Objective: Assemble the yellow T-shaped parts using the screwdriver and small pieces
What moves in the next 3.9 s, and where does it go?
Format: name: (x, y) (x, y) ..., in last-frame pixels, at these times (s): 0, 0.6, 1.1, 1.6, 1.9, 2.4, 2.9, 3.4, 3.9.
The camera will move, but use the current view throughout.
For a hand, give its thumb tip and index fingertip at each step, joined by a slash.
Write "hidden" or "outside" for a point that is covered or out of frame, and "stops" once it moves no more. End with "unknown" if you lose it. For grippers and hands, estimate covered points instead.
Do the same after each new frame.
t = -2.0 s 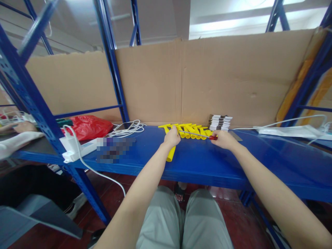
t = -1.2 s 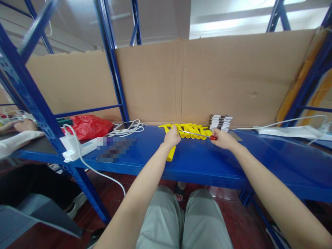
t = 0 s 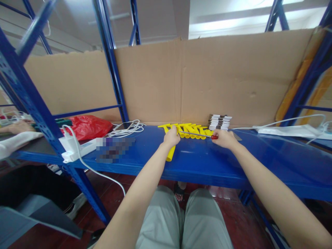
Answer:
red-handled screwdriver: (204, 136) (202, 143) (200, 143) (203, 140) stops
yellow T-shaped handle: (171, 149) (172, 148) (174, 146) (186, 144) (188, 144) (192, 144) (197, 146) (192, 148) (193, 148)
left hand: (177, 135)/(177, 131) (176, 134)/(176, 129) (180, 131)/(181, 127) (196, 136)/(199, 132) (196, 135)/(199, 132) (201, 131)/(204, 126) (203, 134)/(206, 130) (199, 133)/(199, 129) (200, 134)/(199, 130)
right hand: (214, 139)/(213, 138) (209, 145)/(209, 143) (210, 145)/(205, 145) (201, 133)/(200, 135) (203, 132)/(201, 135) (213, 127)/(210, 128) (211, 135)/(209, 136) (211, 155)/(210, 153) (212, 149)/(216, 148)

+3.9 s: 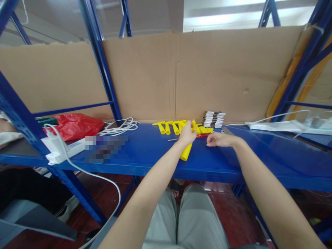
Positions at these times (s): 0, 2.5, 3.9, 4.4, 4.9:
yellow T-shaped handle: (188, 145) (194, 128) (177, 137) (177, 140) (178, 142)
left hand: (194, 131)/(193, 127) (197, 118)/(198, 117) (181, 125)/(180, 121) (183, 126)/(181, 121) (186, 128)/(184, 122)
right hand: (206, 146)/(210, 145) (214, 137)/(217, 139) (220, 135)/(213, 135) (222, 133)/(216, 132) unknown

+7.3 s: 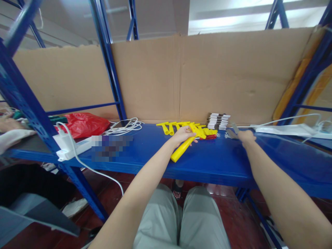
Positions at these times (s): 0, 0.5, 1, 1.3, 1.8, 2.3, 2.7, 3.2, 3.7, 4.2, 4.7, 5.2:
thin metal blade: (222, 133) (233, 134) (233, 134) (232, 133) hidden hidden hidden hidden hidden hidden hidden hidden
flat yellow plastic strip: hidden hidden hidden hidden (202, 132) (203, 131) (204, 132) (206, 132) (215, 125) (212, 127) (210, 130) (209, 131)
left hand: (197, 134)/(196, 131) (196, 134)/(195, 132) (197, 135)/(195, 132) (197, 135)/(195, 133) (197, 135)/(199, 132) (197, 135)/(199, 134) (198, 134)/(199, 134) (198, 134)/(200, 133) (193, 128)/(194, 126) stops

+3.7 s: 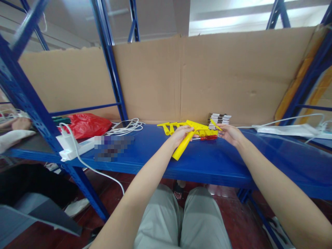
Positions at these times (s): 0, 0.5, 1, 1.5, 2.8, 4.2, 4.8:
yellow T-shaped handle: (185, 141) (185, 142) (185, 141) (185, 142) (187, 144) (162, 125) (161, 127)
flat yellow plastic strip: (216, 125) (213, 128) (211, 130) (210, 131) hidden hidden hidden
left hand: (194, 129)/(195, 126) (193, 129)/(194, 127) (194, 129)/(193, 128) (194, 130)/(194, 129) (198, 133)/(199, 128) (163, 125)/(162, 123) (162, 129)/(163, 128)
right hand: (216, 128)/(216, 126) (212, 127)/(213, 127) (211, 131)/(209, 130) (213, 132)/(209, 131) (195, 121)/(197, 127) (220, 113)/(217, 114) (212, 118)/(210, 119)

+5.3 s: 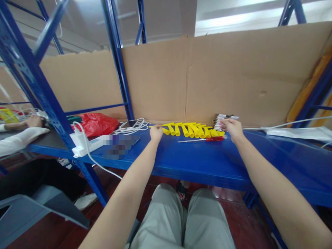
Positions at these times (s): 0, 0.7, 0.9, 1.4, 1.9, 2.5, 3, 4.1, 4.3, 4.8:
yellow T-shaped handle: (162, 129) (162, 130) (161, 129) (161, 129) (160, 130) (161, 130) (168, 125) (196, 127) (195, 128) (189, 132)
left hand: (159, 129)/(162, 126) (163, 132)/(166, 128) (165, 132)/(167, 126) (170, 133)/(171, 132) (163, 132)/(165, 129) (164, 131)/(166, 132) (165, 124)/(168, 123) (185, 131)/(185, 130) (185, 133)/(188, 129) (184, 135)/(188, 131)
right hand: (219, 121)/(220, 122) (219, 122)/(219, 123) (219, 122)/(219, 124) (218, 122)/(218, 124) (217, 123)/(218, 124) (217, 123)/(218, 125) (218, 123)/(217, 124) (210, 126)/(210, 123) (207, 126)/(209, 123) (196, 132)/(196, 127)

